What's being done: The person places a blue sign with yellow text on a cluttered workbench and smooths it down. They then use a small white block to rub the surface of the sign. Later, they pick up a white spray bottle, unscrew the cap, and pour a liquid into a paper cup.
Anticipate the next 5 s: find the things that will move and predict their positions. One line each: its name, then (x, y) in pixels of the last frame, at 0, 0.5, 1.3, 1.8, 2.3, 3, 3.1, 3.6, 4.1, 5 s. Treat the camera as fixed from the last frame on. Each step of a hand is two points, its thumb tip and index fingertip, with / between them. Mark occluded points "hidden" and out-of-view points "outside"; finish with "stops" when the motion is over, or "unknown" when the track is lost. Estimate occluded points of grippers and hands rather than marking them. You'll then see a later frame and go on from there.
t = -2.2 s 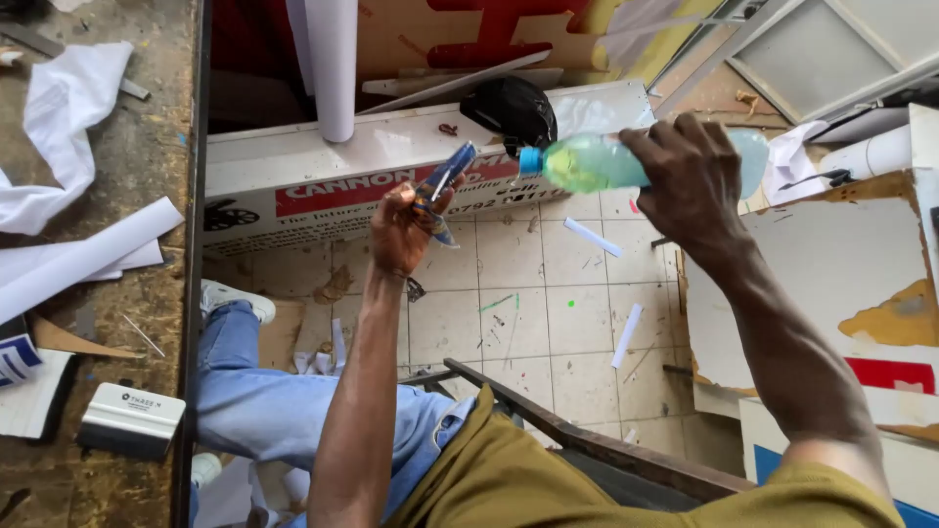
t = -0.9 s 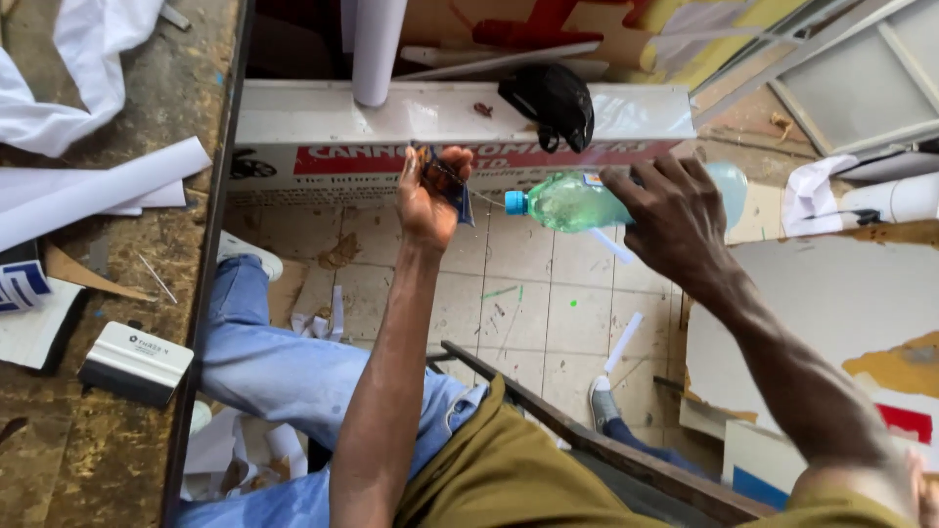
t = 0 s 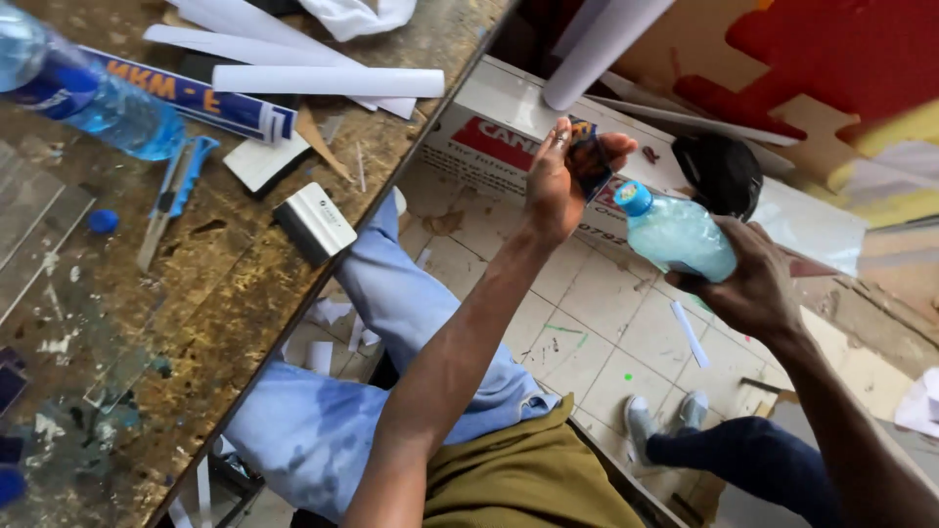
plastic bottle of green liquid: (679, 239) (660, 132) (100, 260) outside outside outside stops
blue sign strip lettered NRW - G: (590, 158) (596, 95) outside outside outside outside outside outside (27, 306) (51, 315)
left hand: (562, 119)/(617, 138) (596, 57)/(614, 51) outside outside outside outside outside outside outside outside
right hand: (668, 280)/(702, 221) (613, 183)/(659, 108) (140, 308)/(144, 217) (37, 274)/(48, 172) outside (23, 234)/(11, 230) (35, 238)/(7, 278) (107, 316)/(87, 284) (133, 319)/(106, 276) (157, 290)/(152, 274)

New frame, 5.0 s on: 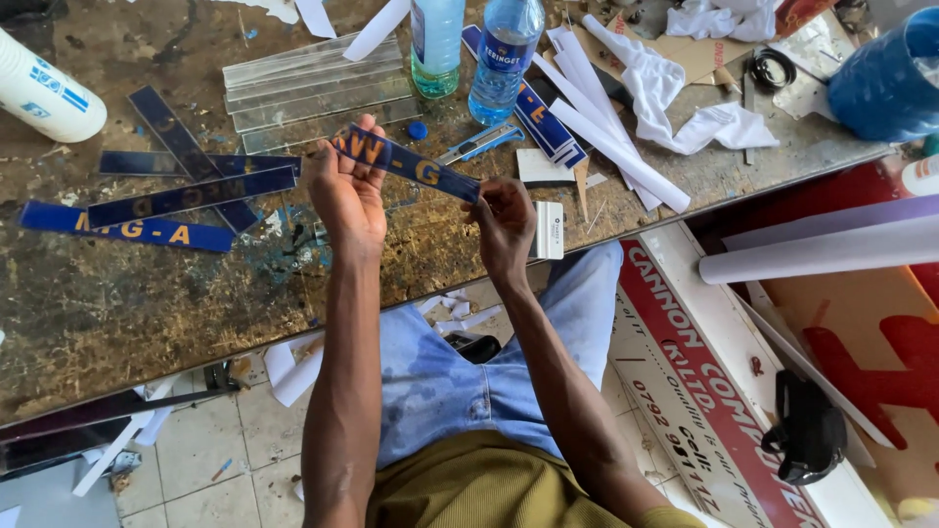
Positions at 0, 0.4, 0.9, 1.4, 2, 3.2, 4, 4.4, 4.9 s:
blue sign strip lettered NRW - G: (403, 163) (393, 151) (396, 143) (395, 175) (411, 194) (411, 207) stops
left hand: (323, 142)/(342, 140) (314, 145)/(321, 122) (334, 143)/(322, 125) (323, 162)/(329, 164) (322, 200)/(317, 202) (325, 223)/(300, 209) stops
right hand: (469, 196)/(479, 185) (482, 192)/(485, 190) (500, 195)/(502, 194) (514, 187)/(515, 190) (508, 184)/(510, 187) (494, 187)/(499, 189) (495, 194)/(499, 195) (498, 193)/(499, 194) (501, 187)/(501, 189)

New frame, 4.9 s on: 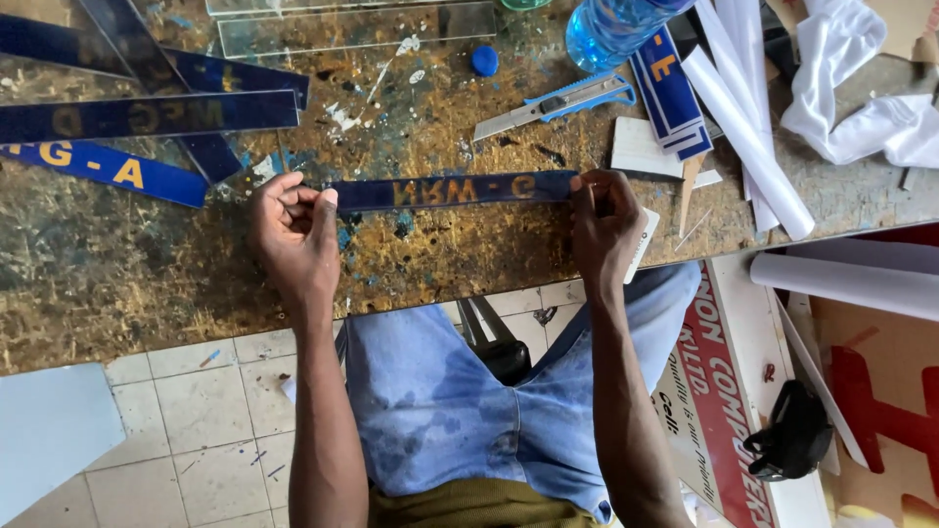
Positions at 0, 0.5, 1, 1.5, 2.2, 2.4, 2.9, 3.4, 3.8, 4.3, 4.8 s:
left hand: (326, 193)/(298, 179) (323, 191)/(295, 179) (322, 196)/(297, 181) (303, 220)/(296, 199) (317, 214)/(324, 215) (318, 213)/(322, 214) (320, 213)/(320, 219) (321, 211)/(316, 220) (312, 221)/(314, 226) stops
right hand: (583, 181)/(582, 183) (581, 178)/(581, 181) (578, 178)/(576, 180) (576, 175)/(575, 182) (576, 177)/(577, 182) (576, 178)/(577, 184) (583, 174)/(581, 181) (586, 180)/(584, 186) (574, 179)/(574, 186) (564, 180)/(568, 179) (562, 179)/(563, 175)

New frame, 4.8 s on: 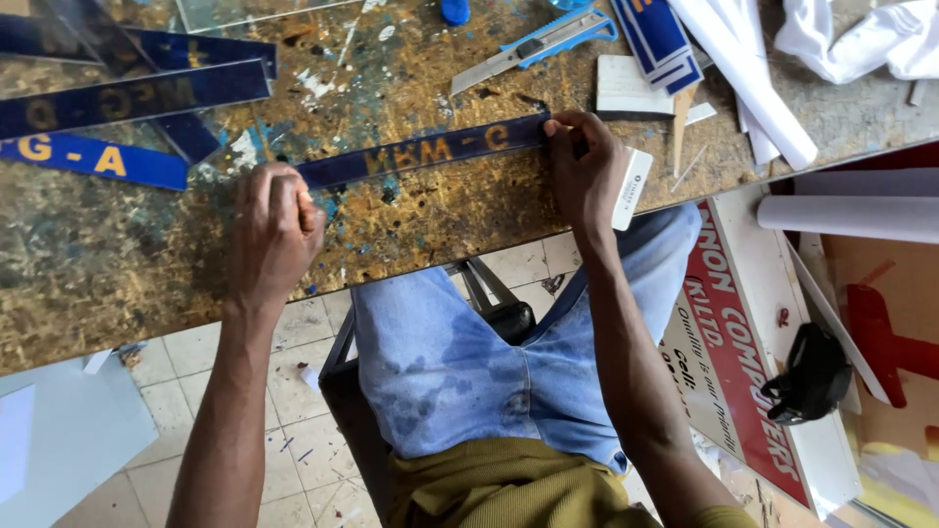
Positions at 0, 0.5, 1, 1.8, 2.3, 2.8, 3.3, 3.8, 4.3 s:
left hand: (300, 197)/(299, 201) (295, 195)/(298, 197) (298, 207)/(299, 205) (320, 208)/(318, 192) (392, 233)/(339, 176) (416, 238)/(368, 172) (418, 232)/(362, 174) stops
right hand: (548, 124)/(549, 121) (550, 124)/(551, 122) (550, 125)/(553, 121) (552, 126)/(554, 120) (581, 117)/(582, 128) (426, 209)/(455, 146) (490, 200)/(530, 142) (475, 185)/(517, 121) (434, 220)/(469, 151)

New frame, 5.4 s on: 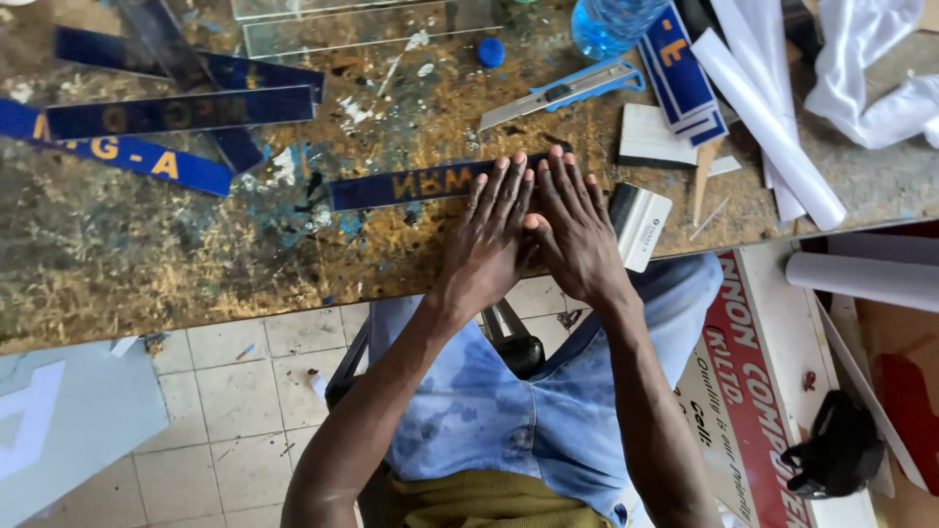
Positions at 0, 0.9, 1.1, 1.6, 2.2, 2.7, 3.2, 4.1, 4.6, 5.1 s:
left hand: (544, 239)/(530, 171) (406, 246)/(348, 183) (417, 249)/(362, 191) (419, 236)/(363, 182) (375, 251)/(319, 205) (356, 234)/(345, 201) (366, 237)/(349, 204) (373, 217)/(364, 200) (379, 204)/(366, 175) (320, 201)/(314, 176)
right hand: (527, 219)/(541, 164) (520, 220)/(541, 162) (520, 219)/(542, 161) (521, 219)/(545, 162) (518, 219)/(543, 161) (517, 219)/(544, 160) (403, 237)/(379, 199) (385, 246)/(377, 201) (382, 237)/(386, 180) (383, 234)/(382, 174)

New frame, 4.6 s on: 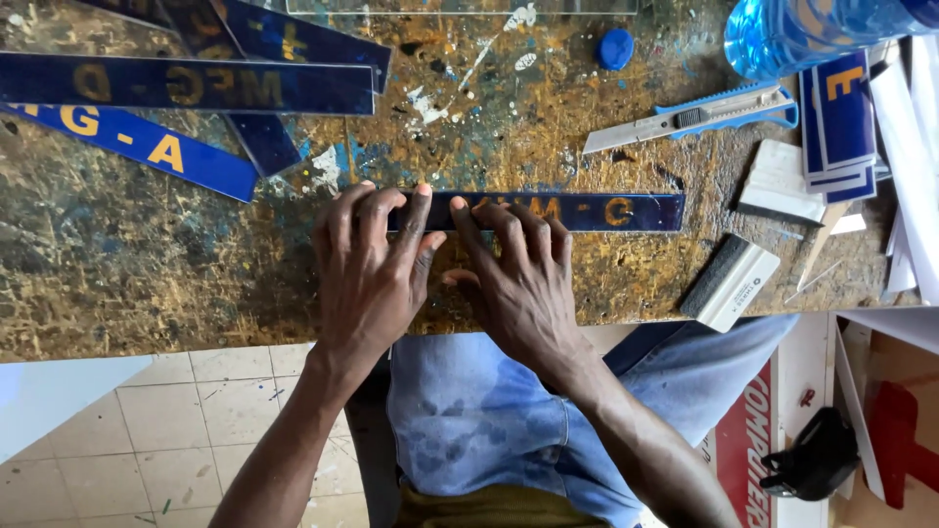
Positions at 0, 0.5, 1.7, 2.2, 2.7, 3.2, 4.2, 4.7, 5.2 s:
left hand: (442, 237)/(427, 194) (371, 228)/(365, 193) (375, 222)/(392, 235) (609, 271)/(624, 228) (602, 262)/(626, 234) (601, 254)/(625, 234) (602, 257)/(625, 229) (617, 239)/(625, 219) (621, 232)/(625, 218)
right hand: (440, 274)/(455, 208) (441, 269)/(451, 202) (473, 282)/(493, 231) (614, 281)/(634, 243) (614, 282)/(633, 244) (623, 281)/(645, 241) (633, 277)/(647, 244) (698, 238)/(694, 220) (692, 232)/(679, 228)

